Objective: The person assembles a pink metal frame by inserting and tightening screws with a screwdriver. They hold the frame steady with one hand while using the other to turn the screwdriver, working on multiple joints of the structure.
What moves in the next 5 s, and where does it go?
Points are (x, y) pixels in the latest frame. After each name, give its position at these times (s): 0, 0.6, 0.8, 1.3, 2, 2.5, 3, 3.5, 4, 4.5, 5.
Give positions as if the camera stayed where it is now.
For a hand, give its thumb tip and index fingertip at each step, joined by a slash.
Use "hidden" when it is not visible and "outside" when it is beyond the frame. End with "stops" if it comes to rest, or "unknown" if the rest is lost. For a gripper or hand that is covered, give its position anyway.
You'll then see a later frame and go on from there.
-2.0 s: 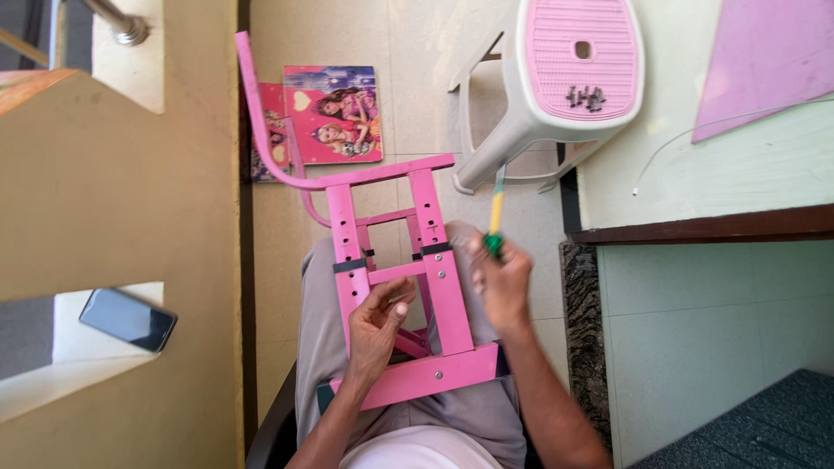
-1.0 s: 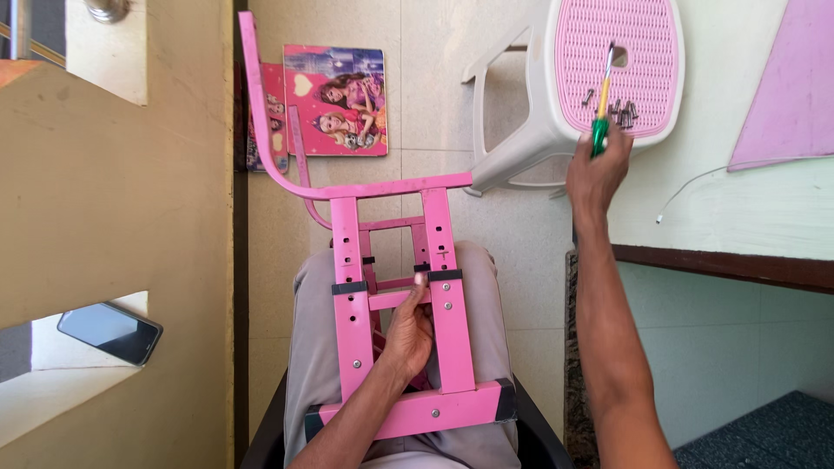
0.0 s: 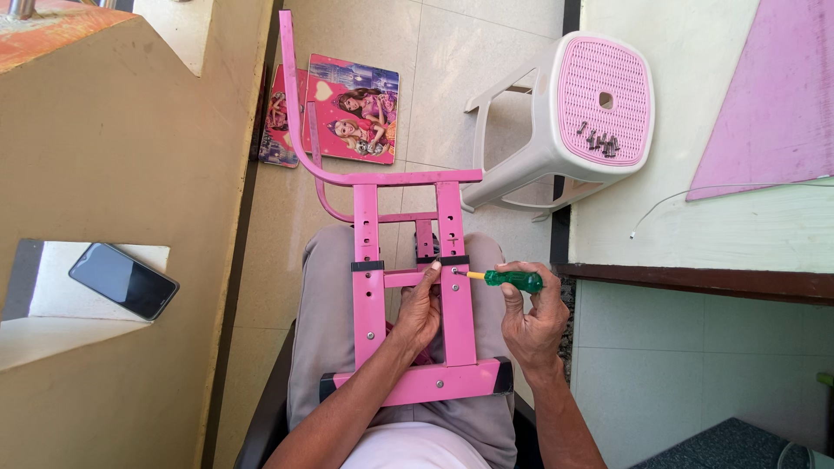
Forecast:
green and yellow screwdriver: (498, 278) (501, 276) (499, 276) (477, 268) (476, 266) (464, 275) (475, 270) (475, 267) (475, 274) (464, 277) (468, 273)
right hand: (500, 283)/(518, 264) (504, 282)/(522, 264) (500, 281)/(518, 263) (471, 277)/(480, 255) (490, 276)/(509, 266) (484, 282)/(474, 261) (484, 279)/(506, 277) (502, 269)/(485, 262) (478, 268)/(515, 276) (487, 281)/(466, 267) (492, 279)/(479, 259)

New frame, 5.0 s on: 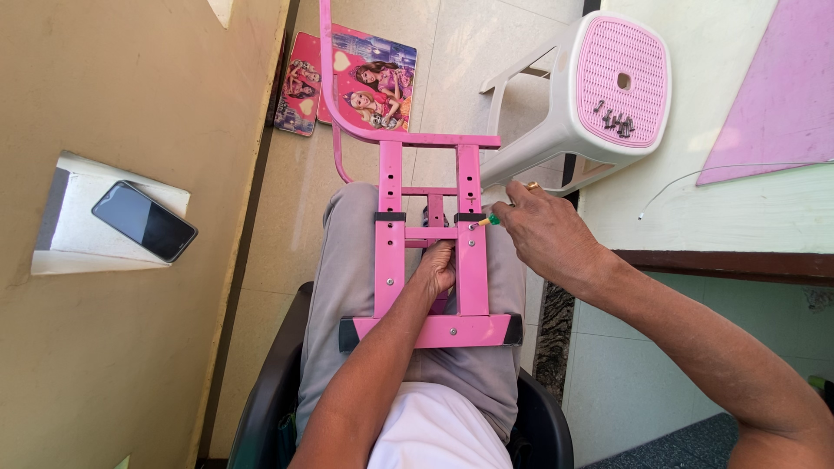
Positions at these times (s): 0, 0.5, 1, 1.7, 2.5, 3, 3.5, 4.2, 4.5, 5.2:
right hand: (514, 224)/(502, 207) (502, 224)/(526, 218) (500, 217)/(529, 230) (514, 222)/(527, 226) (515, 220)/(518, 213) (519, 229)/(529, 224) (524, 223)/(511, 213) (498, 217)/(507, 179) (508, 229)/(538, 232) (506, 230)/(540, 236)

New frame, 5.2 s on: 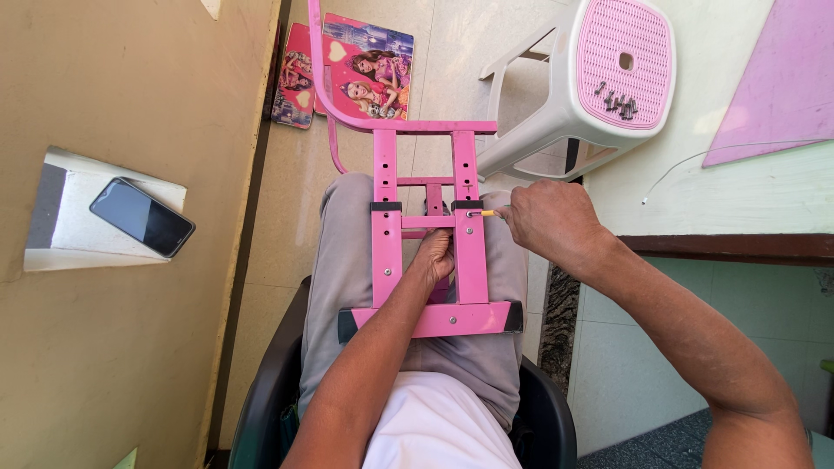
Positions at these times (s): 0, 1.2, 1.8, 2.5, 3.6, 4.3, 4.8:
green and yellow screwdriver: (495, 212) (495, 206) (495, 160) (464, 194) (460, 200) stops
right hand: (502, 218)/(537, 223) (518, 206)/(514, 202) (511, 188)/(517, 197) (470, 217)/(481, 219) (463, 219)/(477, 210) stops

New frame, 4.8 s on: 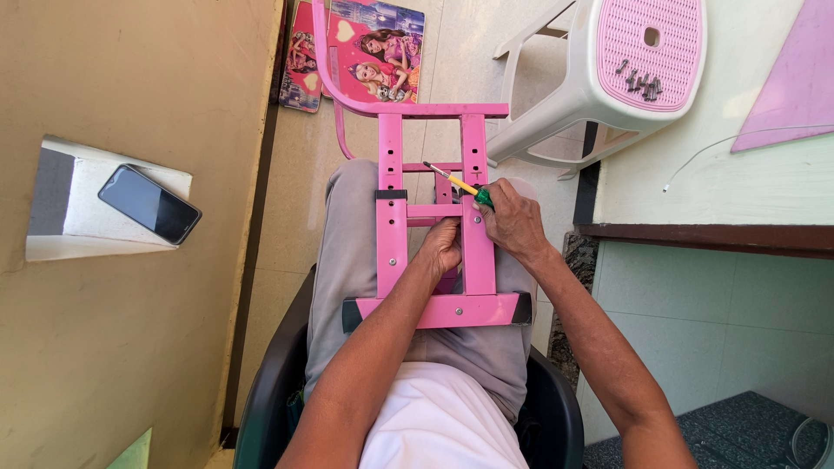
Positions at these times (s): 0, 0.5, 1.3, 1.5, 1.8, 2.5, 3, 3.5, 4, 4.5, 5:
pink metal frame: (434, 210) (433, 210) (435, 211) (436, 210) (435, 208) (460, 197) (474, 192) (466, 201) (469, 187) (445, 206) (446, 206)
green and yellow screwdriver: (467, 188) (466, 189) (483, 175) (504, 163) (496, 169) (500, 185) (652, 31) (643, 34) (626, 113) (552, 201) (533, 211)
silver screw: hidden hidden (480, 200) (487, 190) (489, 199) (494, 219) (548, 151) (592, 96) (627, 51) stops
left hand: (470, 211)/(473, 212) (468, 211)/(472, 213) (471, 209)/(476, 211) (464, 221)/(476, 218) (451, 228)/(464, 239) (486, 207)/(483, 205) (489, 202)/(478, 186) (488, 207)/(472, 208) (491, 198)/(485, 185) (463, 219)/(476, 219) (469, 212)/(483, 217)
right hand: (476, 207)/(485, 195) (475, 205)/(485, 193) (480, 195)/(494, 190) (492, 183)/(498, 185) (488, 192)/(489, 200) (497, 202)/(508, 213) (642, 48)/(648, 60) (636, 50)/(641, 58) (635, 127)/(629, 113) (559, 212)/(565, 200) (540, 223)/(545, 216)

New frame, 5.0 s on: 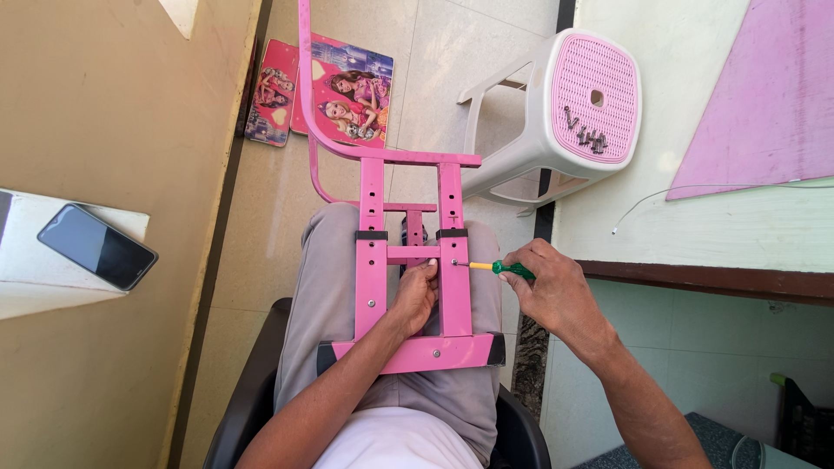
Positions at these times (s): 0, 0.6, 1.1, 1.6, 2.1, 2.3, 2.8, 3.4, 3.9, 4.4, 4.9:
green and yellow screwdriver: (496, 267) (498, 265) (497, 269) (486, 261) (476, 266) (480, 266) (490, 255) (490, 262) (475, 260) (491, 260) (474, 260)
left hand: (434, 259)/(448, 264) (436, 260)/(450, 265) (436, 259)/(450, 264) (439, 262)/(452, 264) (441, 264)/(454, 264) (441, 266)/(454, 264) (449, 263)/(458, 262) stops
right hand: (503, 279)/(508, 272) (506, 278)/(511, 268) (504, 283)/(507, 273) (488, 262)/(515, 260) (492, 278)/(500, 271) (498, 281)/(512, 266) (494, 266)/(516, 259) (490, 275)/(506, 265) (496, 266)/(506, 260) (492, 262)/(508, 266) (499, 269)/(507, 259)

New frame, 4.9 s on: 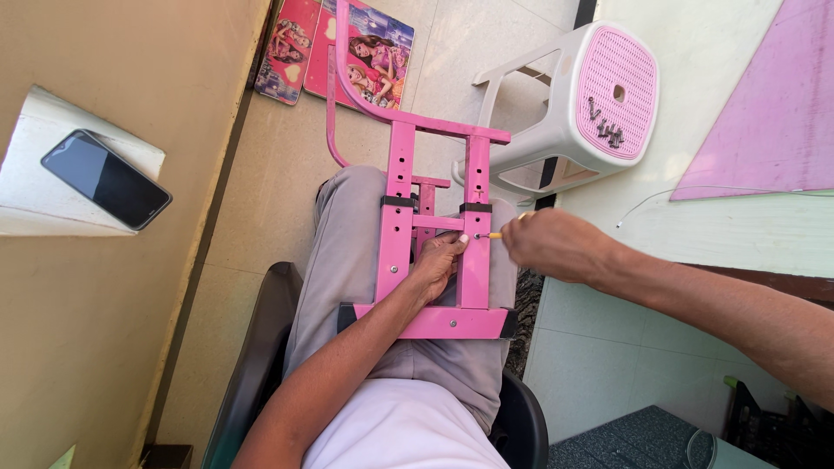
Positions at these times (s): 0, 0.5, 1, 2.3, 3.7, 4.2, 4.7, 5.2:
green and yellow screwdriver: (500, 234) (509, 234) (515, 235) (500, 235) (506, 242) (517, 245) (512, 237) (514, 236)
left hand: (467, 237)/(476, 237) (466, 237)/(476, 238) (468, 237)/(476, 236) (465, 238)/(474, 237) (463, 238)/(472, 237) (462, 239)/(470, 238) (461, 239)/(468, 241) (447, 243)/(456, 236)
right hand: (525, 245)/(534, 235) (535, 242)/(538, 236) (518, 235)/(534, 251) (519, 251)/(527, 234) (524, 257)/(529, 245) (524, 247)/(555, 254) (519, 250)/(527, 230) (522, 246)/(532, 235)

